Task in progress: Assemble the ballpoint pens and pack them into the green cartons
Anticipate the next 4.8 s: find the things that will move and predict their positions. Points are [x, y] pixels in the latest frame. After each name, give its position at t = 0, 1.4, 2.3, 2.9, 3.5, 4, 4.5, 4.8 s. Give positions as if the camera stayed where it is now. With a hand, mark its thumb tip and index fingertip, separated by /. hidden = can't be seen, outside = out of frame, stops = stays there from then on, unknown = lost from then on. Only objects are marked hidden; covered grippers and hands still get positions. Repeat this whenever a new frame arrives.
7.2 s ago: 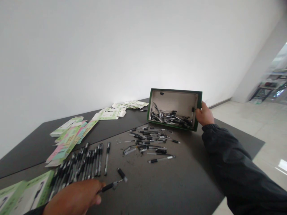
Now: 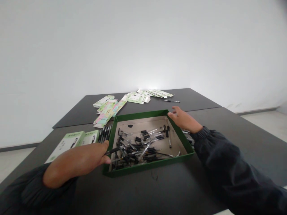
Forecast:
ballpoint pen with black grip: [108, 153] [111, 162] [108, 157] [106, 160] [105, 159] [103, 161] [105, 160] [106, 161]
left hand: [107, 159]/[110, 152] [104, 167]/[115, 152] [103, 163]/[112, 147] [102, 166]/[112, 148] [100, 167]/[111, 148] [102, 168]/[113, 152] [104, 168]/[113, 154] [104, 169]/[113, 155]
right hand: [170, 113]/[171, 108] [151, 137]/[146, 136] [151, 141]/[150, 144] [137, 144]/[131, 145] [138, 144]/[135, 141] [161, 107]/[160, 105] [185, 108]/[185, 110] [171, 117]/[177, 122]

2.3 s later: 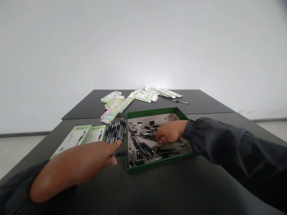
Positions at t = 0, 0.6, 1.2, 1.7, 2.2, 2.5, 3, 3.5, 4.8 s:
ballpoint pen with black grip: [117, 155] [115, 157] [115, 157] [114, 159] [115, 158] [116, 159] [114, 163] [110, 167] [110, 169]
left hand: [112, 160]/[120, 144] [111, 163]/[121, 145] [110, 165]/[120, 146] [113, 166]/[123, 150] [115, 166]/[123, 152] [115, 167]/[122, 153] [113, 171]/[122, 156] [108, 175]/[119, 158] [104, 175]/[117, 159]
right hand: [161, 142]/[159, 145] [145, 143]/[139, 143] [147, 143]/[143, 140] [175, 106]/[174, 104] [199, 110]/[199, 112] [182, 118]/[188, 124] [147, 122]/[146, 122] [145, 128]/[143, 127] [151, 114]/[153, 115]

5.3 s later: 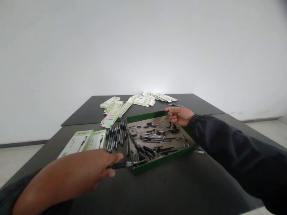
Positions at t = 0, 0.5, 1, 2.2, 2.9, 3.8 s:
right hand: [169, 112]/[168, 110] [169, 113]/[170, 114] [167, 122]/[168, 123] unknown

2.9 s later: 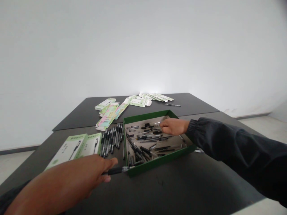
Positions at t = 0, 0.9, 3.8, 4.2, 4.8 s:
green cardboard box tray: [157, 142] [157, 142] hidden [211, 117] [211, 117]
ballpoint pen with black grip: [111, 171] [110, 171] hidden hidden [122, 176]
right hand: [163, 130]/[166, 133] [170, 116]/[169, 117] unknown

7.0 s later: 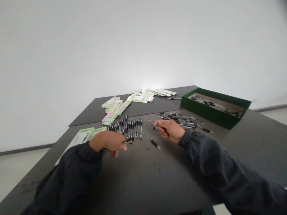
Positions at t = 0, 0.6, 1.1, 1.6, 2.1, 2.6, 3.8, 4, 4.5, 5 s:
ballpoint pen with black grip: [126, 140] [127, 140] [127, 141] [131, 141] [133, 140] [135, 140] [135, 143] stops
small silver pen tip: [157, 122] [158, 124] [155, 125] [146, 136] [146, 135] [147, 137] [146, 140] stops
left hand: [127, 149]/[118, 159] [127, 149]/[115, 162] [127, 150]/[116, 161] [129, 151]/[130, 151] [131, 150]/[128, 155] [132, 150]/[129, 155] [133, 152]/[130, 157] [132, 153]/[129, 157] [132, 153]/[129, 158] [131, 154]/[127, 159]
right hand: [158, 125]/[156, 125] [158, 126]/[155, 126] [155, 127]/[156, 127] [147, 135]/[148, 135] [147, 135]/[148, 135] [146, 139]/[147, 138] [146, 143]/[146, 142] [147, 145]/[144, 137] [145, 148]/[143, 139] [144, 148]/[142, 140]

